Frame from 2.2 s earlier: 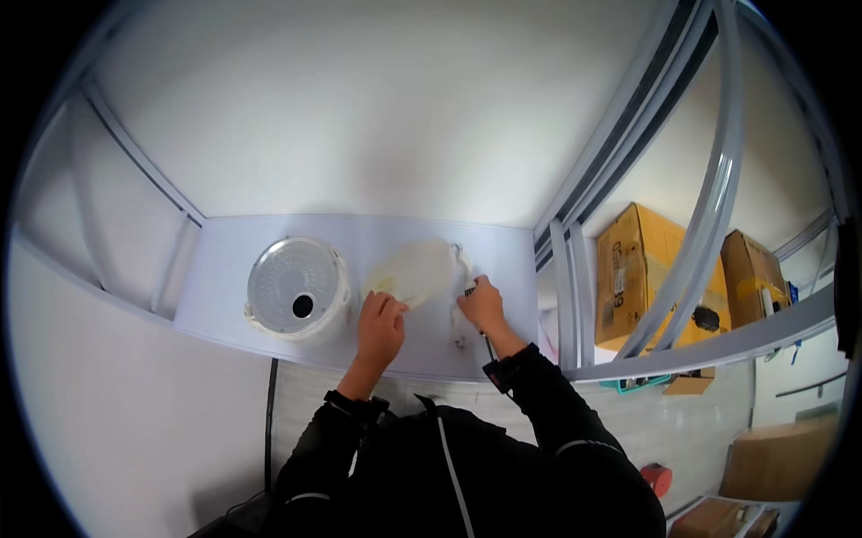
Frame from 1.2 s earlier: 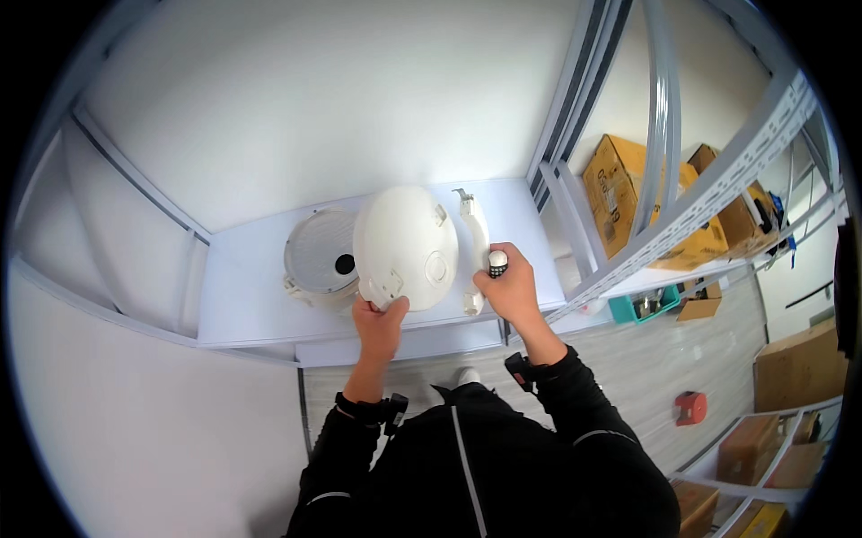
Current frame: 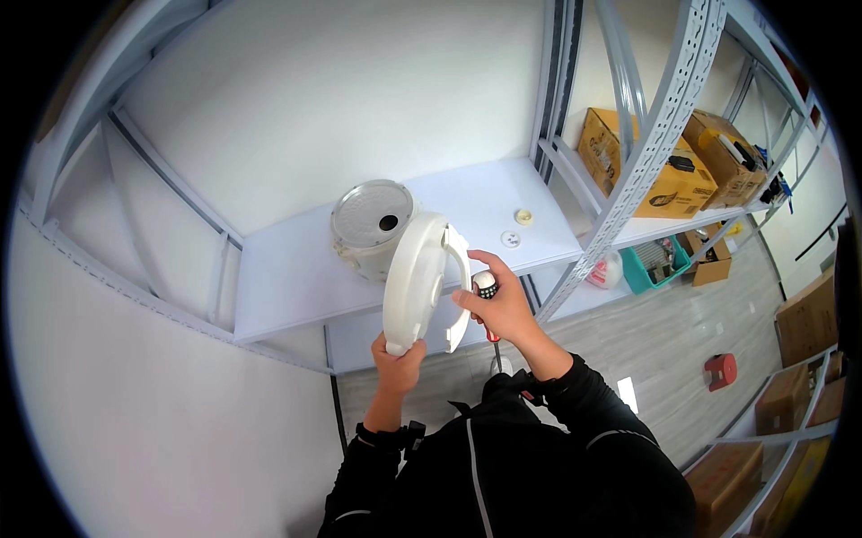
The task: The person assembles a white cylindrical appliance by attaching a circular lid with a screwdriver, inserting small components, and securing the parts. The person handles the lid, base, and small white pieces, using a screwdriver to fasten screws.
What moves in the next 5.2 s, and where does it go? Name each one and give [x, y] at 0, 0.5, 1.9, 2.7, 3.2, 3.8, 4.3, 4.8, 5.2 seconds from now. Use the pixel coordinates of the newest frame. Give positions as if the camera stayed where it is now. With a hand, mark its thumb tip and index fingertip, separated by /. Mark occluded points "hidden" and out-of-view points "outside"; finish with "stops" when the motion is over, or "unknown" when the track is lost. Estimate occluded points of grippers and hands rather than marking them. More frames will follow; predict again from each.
round white lid: [414, 282] [419, 274] [439, 277] [420, 293] [446, 288] [490, 254] [471, 237] [459, 231] [462, 222]
curved white lid handle: [465, 285] [465, 277] [468, 272] [456, 293] [479, 306] hidden hidden hidden hidden
stars-and-stripes screwdriver: [488, 296] [486, 293] [486, 286] [476, 313] [518, 307] [556, 263] [547, 238] [521, 247] [515, 248]
left hand: [418, 340]/[415, 328] [423, 333]/[420, 320] [444, 345]/[439, 313] [422, 348]/[416, 329] [437, 341]/[436, 327] [492, 297]/[491, 276] [481, 275]/[488, 254] [477, 268]/[479, 250] [495, 258]/[483, 235]
right hand: [454, 296]/[465, 258] [452, 292]/[471, 236] [457, 280]/[470, 234] [444, 314]/[467, 260] [490, 305]/[499, 267] [533, 257]/[535, 244] [530, 237]/[530, 233] [517, 252]/[516, 243] [511, 254]/[511, 245]

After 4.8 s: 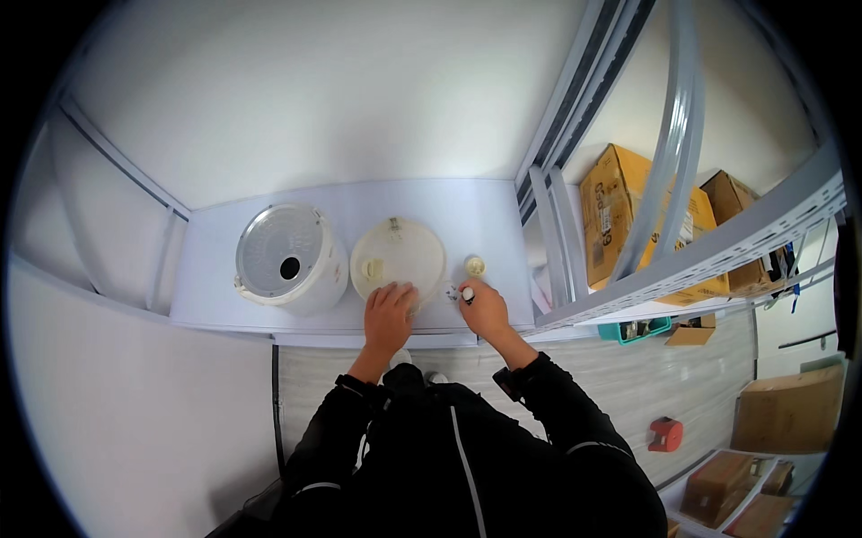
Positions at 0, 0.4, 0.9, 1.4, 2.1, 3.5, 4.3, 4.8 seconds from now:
stars-and-stripes screwdriver: [467, 296] [462, 293] [461, 293] [467, 291] [464, 286] [495, 284] [477, 286] [453, 277]
small screw: hidden hidden hidden hidden hidden [428, 314] [405, 306] [398, 310]
left hand: [408, 310]/[414, 290] [426, 311]/[418, 280] [420, 314]/[415, 296] [420, 315]/[415, 298] [421, 309]/[421, 291] [417, 321]/[415, 313] [402, 317]/[398, 308] [406, 313]/[399, 283]
right hand: [461, 300]/[463, 290] [455, 298]/[457, 288] [456, 297]/[457, 287] [459, 296]/[463, 286] [445, 290]/[451, 280] [554, 246]/[540, 241] [538, 257]/[521, 251] [460, 275]/[477, 242]

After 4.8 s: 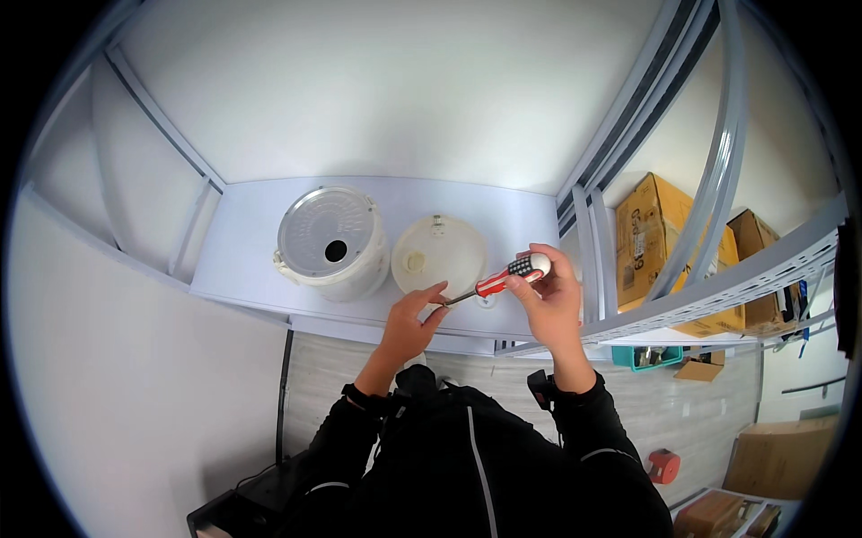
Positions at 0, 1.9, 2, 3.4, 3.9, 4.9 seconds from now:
stars-and-stripes screwdriver: [501, 280] [476, 286] [477, 286] [473, 293] stops
left hand: [443, 311]/[442, 281] [465, 313]/[451, 287] [465, 312]/[451, 287] [460, 321]/[458, 294] stops
right hand: [509, 278]/[528, 248] [477, 298]/[488, 274] [477, 298]/[488, 273] [472, 298]/[498, 282] [465, 293]/[495, 281] [463, 294]/[494, 271]

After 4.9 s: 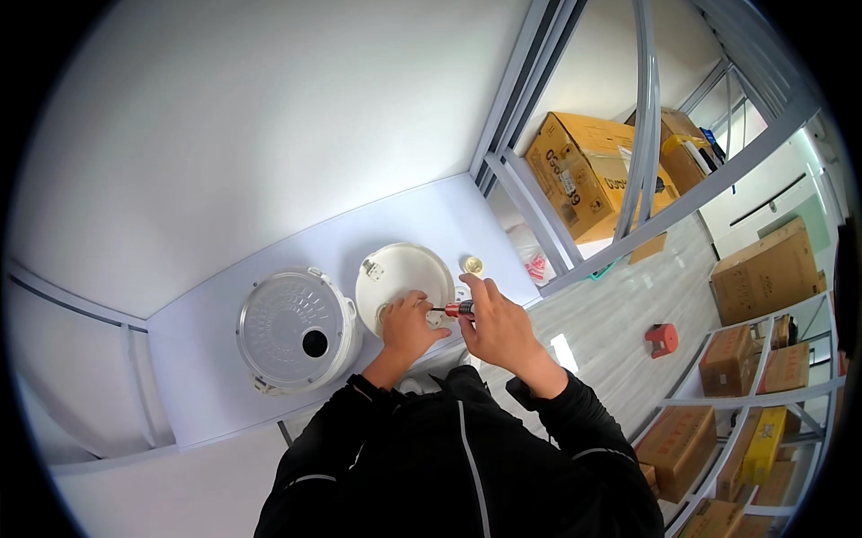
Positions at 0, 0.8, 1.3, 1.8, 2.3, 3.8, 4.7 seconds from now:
round white lid: [404, 285] [402, 285] [394, 270] stops
stars-and-stripes screwdriver: [458, 309] [455, 308] [501, 273] [536, 275] [538, 276] [500, 284] [485, 298]
small screw: hidden hidden hidden hidden hidden [415, 297] [393, 296]
left hand: [446, 332]/[431, 310] [445, 330]/[430, 310] [424, 319]/[414, 294] [452, 304]/[450, 300] [451, 303]/[448, 302] [410, 304]/[411, 295] [389, 300]/[392, 289]
right hand: [451, 314]/[468, 279] [454, 314]/[461, 286] [498, 278]/[518, 250] [534, 277]/[553, 253] [535, 281]/[551, 255] [519, 283]/[532, 252] [502, 311]/[508, 282]

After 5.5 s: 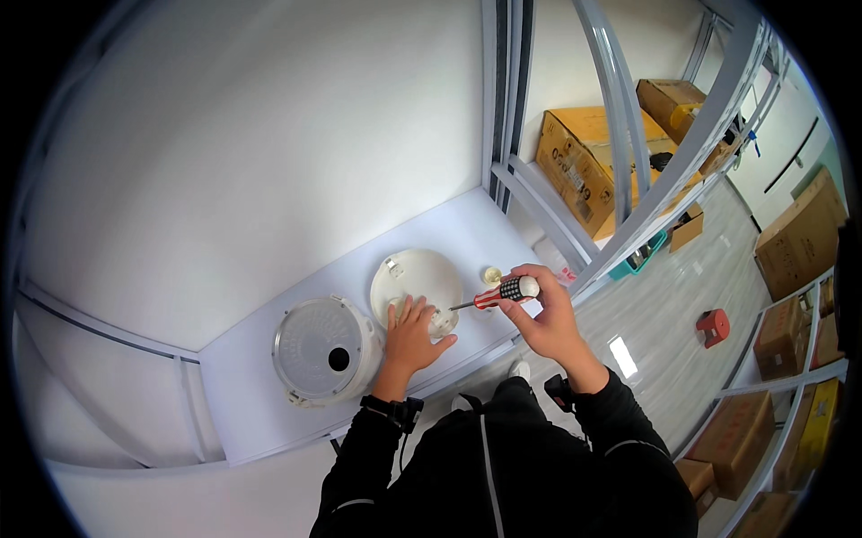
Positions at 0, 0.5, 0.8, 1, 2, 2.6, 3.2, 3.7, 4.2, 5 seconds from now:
stars-and-stripes screwdriver: [498, 295] [492, 298] [481, 297] [475, 297] [471, 296] [461, 300] [457, 301] [458, 302] stops
left hand: [453, 339]/[432, 307] [458, 340]/[441, 306] [463, 333]/[447, 303] stops
right hand: [502, 303]/[513, 273] [493, 308]/[498, 281] [479, 309]/[483, 282] [476, 308]/[480, 282] [471, 306]/[476, 282] [458, 300]/[470, 271] [458, 304]/[474, 286] [463, 301]/[479, 287] [470, 304]/[481, 282] [461, 309]/[462, 272]

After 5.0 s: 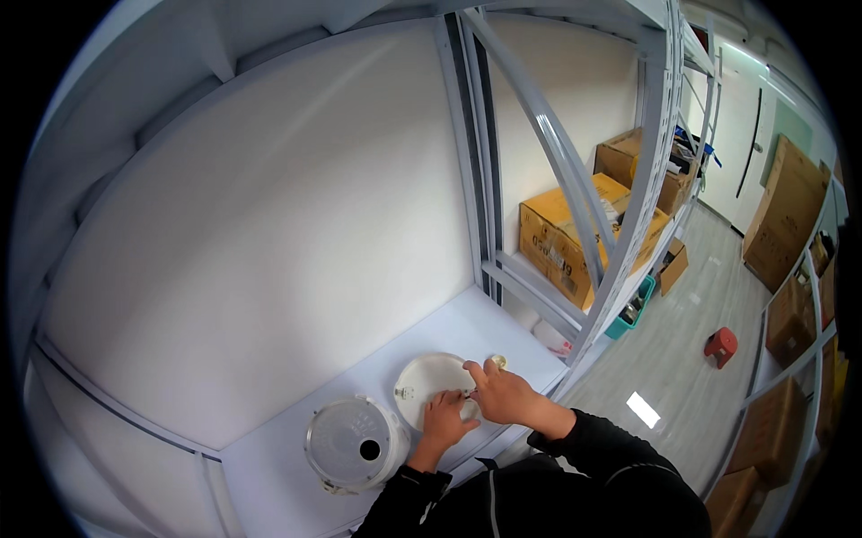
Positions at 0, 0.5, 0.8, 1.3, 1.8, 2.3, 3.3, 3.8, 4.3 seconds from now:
stars-and-stripes screwdriver: [471, 394] [468, 394] [466, 398] [467, 401] [468, 400] [491, 376] [535, 358] [551, 348] [546, 351]
left hand: [476, 424]/[464, 397] [474, 427]/[465, 399] [474, 426]/[465, 399] [472, 430]/[467, 402] [470, 428]/[468, 403] [480, 414]/[462, 402] [457, 404]/[431, 409] [456, 402]/[436, 396] [460, 403]/[435, 398]
right hand: [473, 395]/[469, 362] [472, 396]/[475, 370] [463, 393]/[472, 373] [469, 401]/[463, 367] [474, 406]/[470, 390] [490, 380]/[484, 350] [539, 361]/[531, 334] [556, 351]/[549, 326] [553, 352]/[546, 328]

